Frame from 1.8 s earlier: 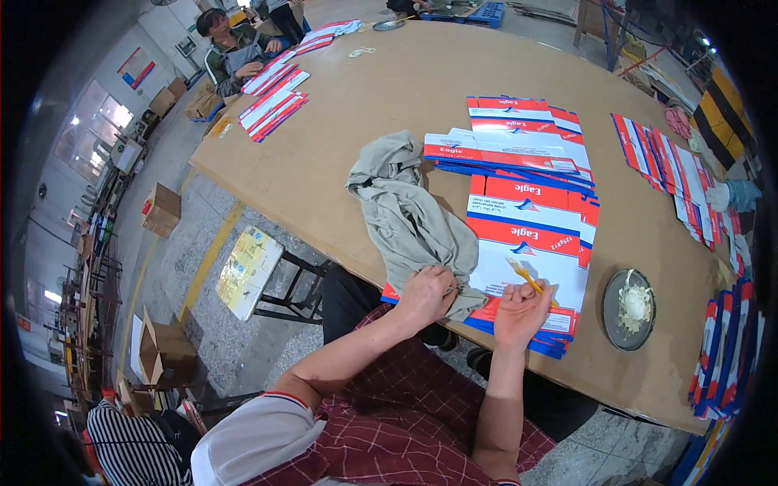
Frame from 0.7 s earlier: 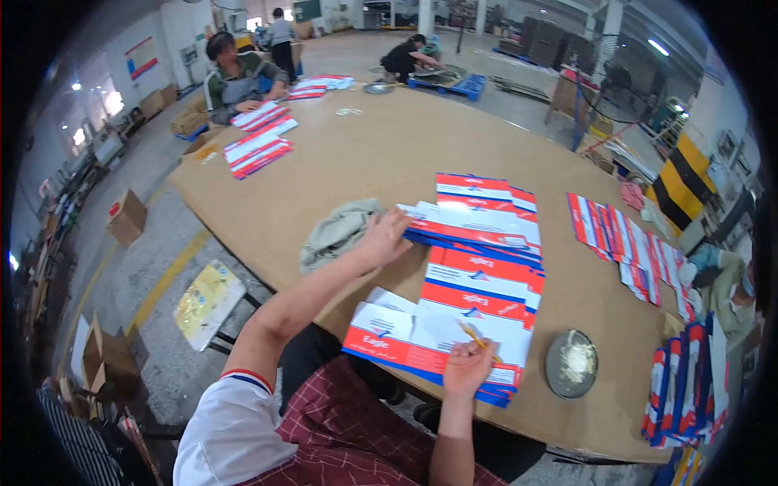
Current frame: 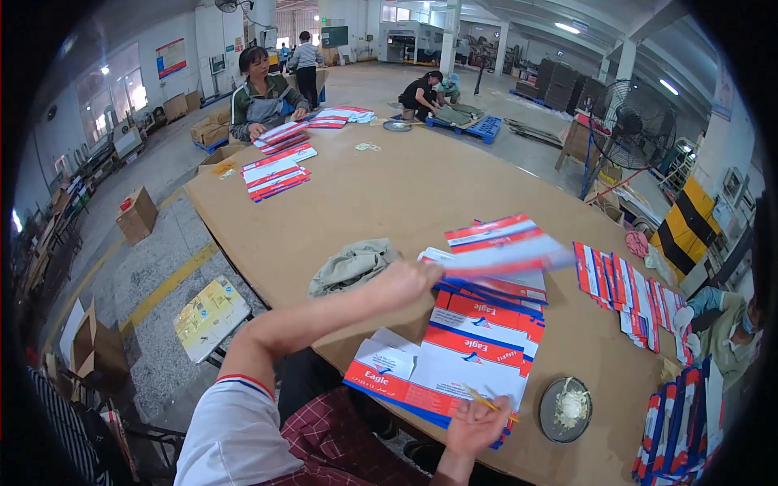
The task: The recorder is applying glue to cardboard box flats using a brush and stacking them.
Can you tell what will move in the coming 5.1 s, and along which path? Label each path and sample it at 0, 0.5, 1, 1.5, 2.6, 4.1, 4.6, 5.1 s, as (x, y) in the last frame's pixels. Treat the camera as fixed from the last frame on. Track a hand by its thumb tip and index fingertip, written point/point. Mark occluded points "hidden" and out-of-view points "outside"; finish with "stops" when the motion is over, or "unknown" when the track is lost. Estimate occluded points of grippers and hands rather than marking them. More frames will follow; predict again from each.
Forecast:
yellow glue brush: (489, 403) (468, 384) (461, 389) (460, 389) (443, 395) (443, 400) (439, 399) (448, 390)
red, white and blue Eagle box flat: (498, 252) (471, 352) (475, 357) (477, 351) (476, 355) stops
left hand: (425, 286)/(435, 270) (382, 376)/(398, 357) (387, 378)/(402, 355) (383, 374)/(401, 358) (376, 379)/(382, 379) stops
right hand: (511, 404)/(497, 404) (489, 384)/(479, 382) (483, 391)/(470, 387) (482, 392)/(468, 388) (446, 391)/(443, 396) (441, 397)/(432, 397) (436, 395)/(429, 396) (452, 381)/(435, 386)

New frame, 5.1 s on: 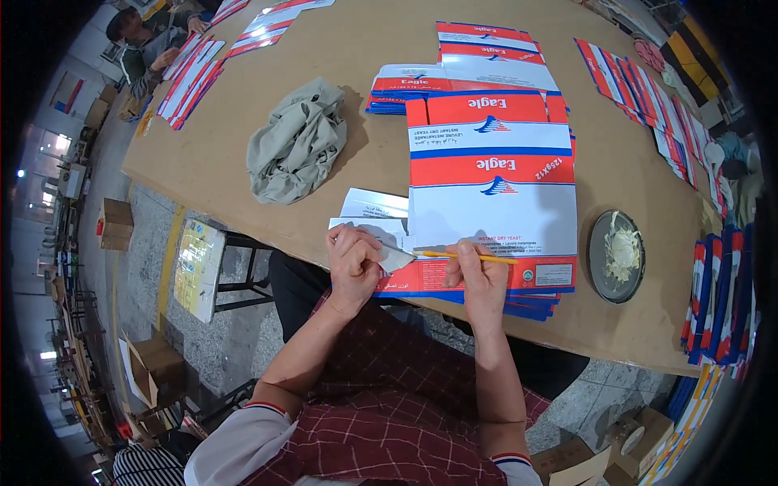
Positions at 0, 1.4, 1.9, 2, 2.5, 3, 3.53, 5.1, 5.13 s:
yellow glue brush: (464, 256) (474, 250) (462, 241) (468, 243) (489, 224) (515, 240) (591, 278) (561, 297) (560, 296)
red, white and blue Eagle box flat: (491, 205) (492, 208) (491, 210) (492, 210) (489, 212) (489, 207) (493, 208) (500, 226) (499, 228)
left hand: (369, 258)/(373, 258) (369, 255)/(373, 257) (369, 256)/(373, 256) (370, 254)/(372, 255) (378, 254)/(380, 246) (422, 112)/(412, 81) (361, 283)/(343, 229) (460, 152)/(441, 118) (458, 154)/(439, 121)
right hand: (465, 243)/(445, 253) (483, 239)/(453, 250) (464, 230)/(443, 245) (476, 227)/(451, 242) (509, 216)/(480, 217) (543, 242)/(518, 236) (603, 287)/(592, 269) (550, 301)/(563, 287) (548, 302)/(561, 288)

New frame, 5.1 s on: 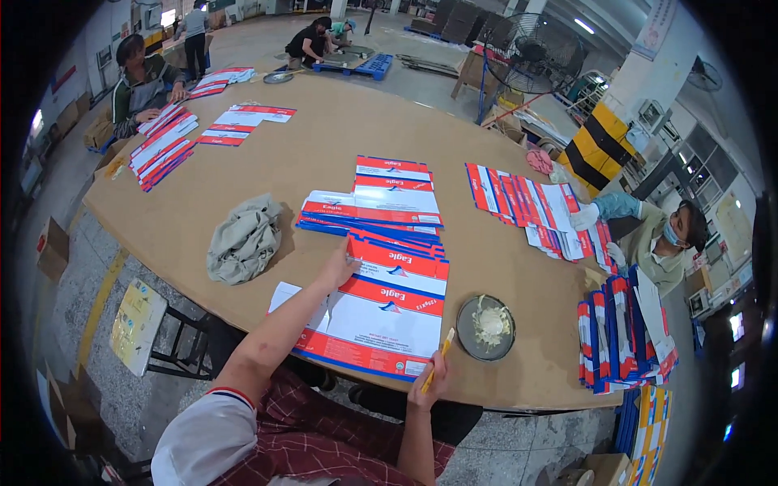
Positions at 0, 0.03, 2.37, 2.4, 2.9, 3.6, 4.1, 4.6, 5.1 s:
yellow glue brush: (438, 361) (437, 360) (428, 387) (430, 388) (451, 388) (454, 388) (446, 387) (442, 389) (449, 384)
left hand: (359, 262)/(347, 236) (357, 264)/(345, 238) (433, 260)/(436, 254) (432, 261)/(435, 256) (347, 251)/(348, 231) (276, 323)/(273, 306) (283, 346)/(277, 316) (282, 352)/(279, 317) (290, 352)/(286, 318)
right hand: (429, 365)/(437, 353) (428, 366)/(436, 354) (399, 387)/(416, 387) (401, 386)/(417, 386) (413, 389)/(432, 385) (435, 379)/(444, 383) (428, 375)/(436, 384) (411, 390)/(430, 390) (419, 384)/(437, 386)

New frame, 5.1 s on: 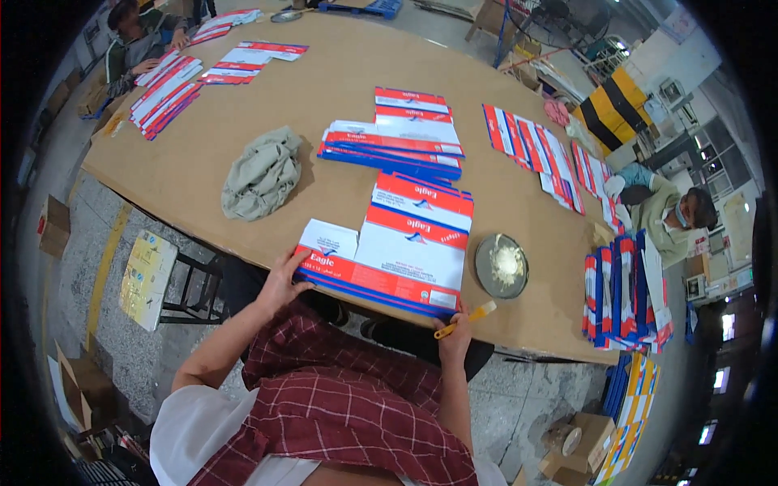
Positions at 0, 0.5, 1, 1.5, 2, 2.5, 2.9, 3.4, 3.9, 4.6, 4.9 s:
yellow glue brush: (466, 320) (484, 334) (480, 342) (447, 242) (407, 247) (408, 244) (390, 271) (378, 284) (369, 284) (389, 269) (383, 271)
red, white and blue Eagle box flat: (413, 126) (413, 126) (410, 138) (408, 226) (404, 242) stops
left hand: (310, 286)/(307, 251) (348, 205)/(343, 164) (363, 175)/(369, 164) (315, 270)/(329, 250) (329, 254)/(333, 234) (323, 257)/(332, 242) (316, 264)/(318, 264) (319, 263)/(316, 267) (320, 263)/(317, 267) (320, 263)/(313, 265) (318, 261)/(310, 264)
right hand: (436, 319)/(454, 321) (460, 323)/(470, 331) (469, 328)/(468, 334) (487, 248)/(456, 240) (423, 239)/(413, 244) (422, 240)/(409, 239) (398, 262)/(393, 272) (382, 280)/(379, 285) (366, 279)/(367, 287) (401, 261)/(379, 266) (395, 263)/(373, 270)

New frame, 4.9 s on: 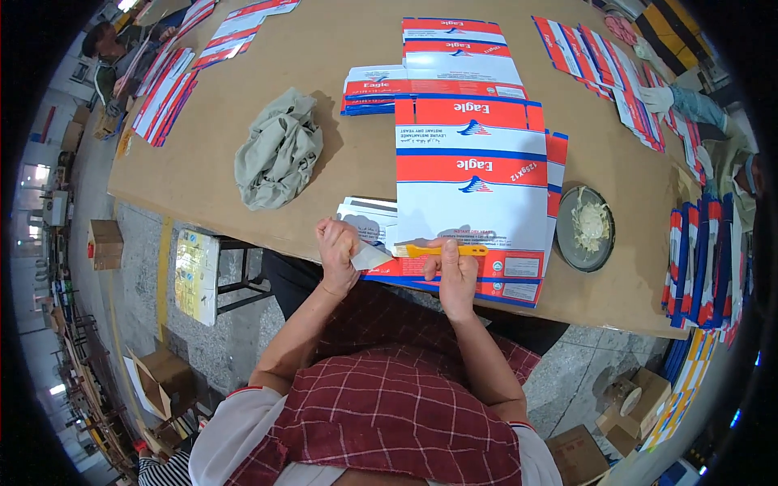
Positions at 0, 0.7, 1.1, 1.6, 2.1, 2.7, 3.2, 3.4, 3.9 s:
yellow glue brush: (440, 250) (437, 250) (448, 248) (446, 247) (442, 247) (430, 241) (434, 239) (431, 239) (461, 236)
right hand: (455, 241)/(428, 248) (452, 238)/(428, 249) (467, 234)/(438, 247) (461, 234)/(436, 246) (451, 232)/(430, 246) (433, 231)/(420, 245) (439, 228)/(425, 242) (427, 231)/(417, 245) (458, 226)/(442, 234)

